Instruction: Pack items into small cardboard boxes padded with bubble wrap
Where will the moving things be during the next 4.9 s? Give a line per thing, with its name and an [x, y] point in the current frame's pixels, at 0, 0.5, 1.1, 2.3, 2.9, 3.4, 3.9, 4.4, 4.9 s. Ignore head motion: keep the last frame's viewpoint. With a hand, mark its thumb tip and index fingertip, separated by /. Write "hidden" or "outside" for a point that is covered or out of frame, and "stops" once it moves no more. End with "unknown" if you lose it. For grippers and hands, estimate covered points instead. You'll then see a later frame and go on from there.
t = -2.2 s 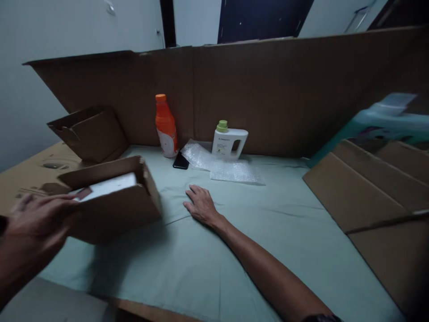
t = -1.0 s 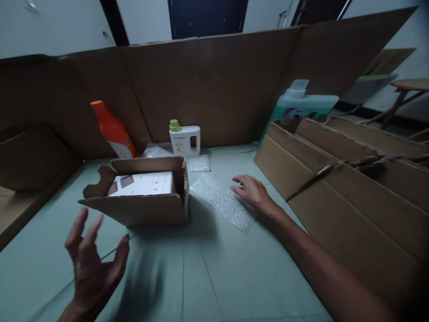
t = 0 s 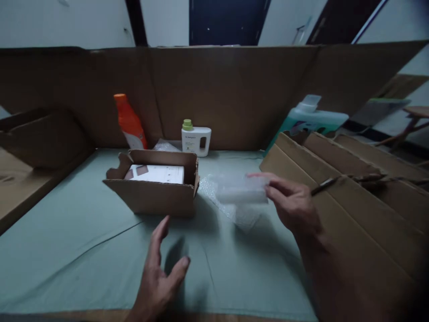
small cardboard box with white carton: [158, 183] [158, 183] [161, 173] [158, 168] stops
long bubble wrap strip: [236, 190] [214, 252] [221, 257] [194, 264] [169, 274] [170, 236] [163, 245] [161, 243] [159, 238]
left hand: [183, 253]/[167, 222] [189, 275]/[183, 236] [144, 193]/[139, 183] [173, 290]/[180, 282] [154, 308]/[157, 295] [156, 259]/[154, 266] [152, 281]/[160, 256] [156, 279]/[160, 258] [151, 250]/[144, 231]
right hand: [255, 183]/[248, 179] [231, 203]/[229, 204] [189, 190]/[185, 178] [211, 195]/[208, 195] [183, 206]/[177, 196] [189, 260]/[185, 231] [182, 269]/[175, 264] [177, 267]/[168, 262] [173, 251]/[166, 243]

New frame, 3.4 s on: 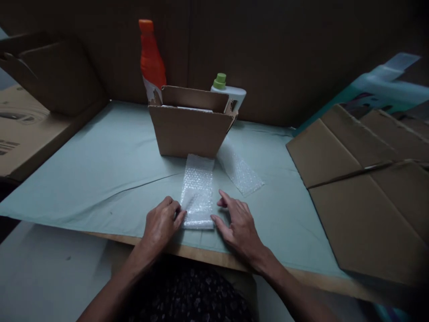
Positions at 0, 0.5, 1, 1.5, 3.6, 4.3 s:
bubble wrap sheet: [240, 170] [240, 170] [240, 170] [240, 170] [240, 170] [206, 206]
long bubble wrap strip: [198, 193] [193, 199] [192, 197] [188, 193] [223, 113] hidden
left hand: [181, 210]/[179, 214] [181, 224]/[188, 207] [184, 224]/[189, 208] [179, 202]/[171, 185] [184, 165]/[189, 165] [193, 197]/[193, 181]
right hand: [215, 215]/[216, 191] [208, 220]/[201, 216] [203, 219]/[194, 213] [198, 206]/[191, 198] [251, 105]/[245, 107] [214, 196]/[205, 192]

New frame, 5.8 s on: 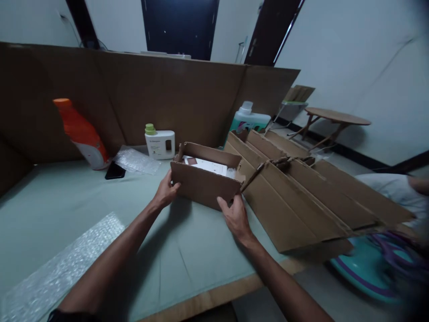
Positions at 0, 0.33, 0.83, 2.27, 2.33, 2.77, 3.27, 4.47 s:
small cardboard box with white carton: [207, 177] [223, 169] [228, 163] [223, 157] stops
small cardboard box with red-white pouch: [10, 165] [10, 165] [10, 165] [10, 165] [10, 165] [10, 165] [10, 165] outside
bubble wrap sheet: [64, 267] [64, 267] [64, 267] [119, 206] [119, 207] [121, 205] [133, 255] [131, 239]
bubble wrap sheet: [139, 161] [139, 161] [139, 161] [139, 161] [139, 161] [142, 172] [131, 259] [132, 236]
left hand: [179, 183]/[180, 167] [203, 177]/[200, 165] [214, 188]/[215, 174] [110, 195]/[103, 191] [110, 197]/[102, 192] [104, 201]/[104, 194] [110, 267]/[118, 256] outside
right hand: [219, 195]/[225, 182] [224, 206]/[231, 191] [226, 203]/[228, 191] [156, 186]/[152, 180] [156, 179]/[152, 174] [152, 180]/[150, 181] [151, 265]/[141, 275] [151, 210]/[147, 202]

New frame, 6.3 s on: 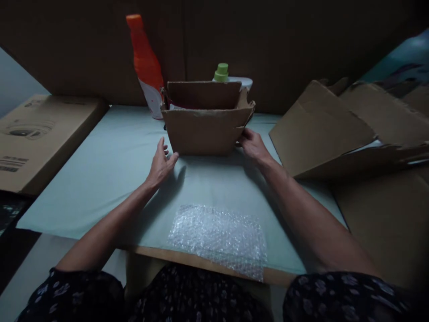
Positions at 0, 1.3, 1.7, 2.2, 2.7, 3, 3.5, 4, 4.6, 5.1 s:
bubble wrap sheet: [218, 240] [201, 204] [200, 210] [189, 207] [189, 207] [189, 207] [202, 210] [198, 210] [192, 208] [196, 211]
bubble wrap sheet: [216, 233] [200, 197] [199, 202] [189, 205] [189, 205] [189, 205] [201, 203] [199, 203] [194, 204] [197, 208]
left hand: [176, 155]/[165, 137] [169, 183]/[166, 178] [160, 215]/[162, 210] [221, 247]/[226, 229] [235, 271]/[243, 261] [230, 264]/[238, 252] [181, 199]/[188, 190] [185, 188]/[185, 167] [169, 188]/[176, 184] [172, 195]/[168, 197]
right hand: [233, 131]/[229, 132] [228, 189]/[226, 183] [242, 209]/[237, 191] [206, 218]/[203, 205] [209, 205]/[202, 199] [211, 206]/[208, 193] [225, 191]/[223, 183] [223, 186]/[226, 189] [218, 194]/[217, 188] [225, 204]/[227, 205]

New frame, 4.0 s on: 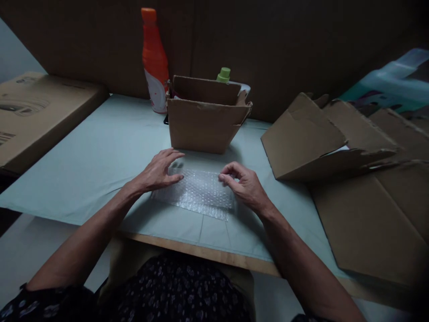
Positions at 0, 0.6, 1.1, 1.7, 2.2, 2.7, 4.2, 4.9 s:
bubble wrap sheet: [194, 195] [188, 196] [191, 198] [190, 204] [190, 206] [187, 204] [186, 191] [186, 195]
bubble wrap sheet: [196, 189] [189, 192] [193, 195] [190, 204] [190, 206] [187, 204] [186, 191] [186, 195]
left hand: [183, 175]/[185, 157] [167, 175]/[173, 173] [170, 182]/[165, 184] [179, 208]/[176, 198] [176, 208]/[169, 219] [169, 213]/[170, 199] [178, 208]/[185, 191] [165, 209]/[157, 194]
right hand: [220, 174]/[222, 177] [214, 183]/[213, 179] [218, 195]/[221, 195] [210, 173]/[209, 170] [213, 173]/[210, 174] [211, 199]/[203, 189] [201, 209]/[195, 202] [196, 198]/[191, 194]

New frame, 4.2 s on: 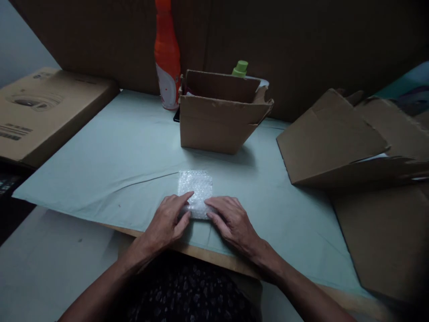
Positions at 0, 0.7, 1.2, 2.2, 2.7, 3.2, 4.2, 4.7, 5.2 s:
small cardboard box with red-white pouch: [221, 113] [221, 113] [221, 113] [217, 147] [215, 159] [215, 160] [221, 161] [320, 226] [409, 276]
bubble wrap sheet: [196, 194] [196, 199] [198, 203] [378, 181] [206, 172] [216, 170] [222, 168] [297, 226] hidden
bubble wrap sheet: [196, 194] [196, 199] [198, 203] [378, 181] [206, 172] [216, 170] [222, 168] [297, 226] hidden
left hand: [187, 211]/[194, 193] [174, 212]/[165, 195] [196, 203]/[188, 190] [192, 163]/[202, 164] [192, 184]/[201, 181] [169, 178]/[156, 144] [184, 186]/[172, 169] [252, 209]/[249, 198] [310, 238]/[320, 208]
right hand: [211, 214]/[204, 206] [206, 202]/[200, 197] [208, 203]/[208, 187] [393, 193]/[383, 170] [218, 172]/[216, 173] [240, 152]/[240, 144] [249, 196]/[252, 179] [322, 281]/[322, 265] [316, 318]/[349, 316]

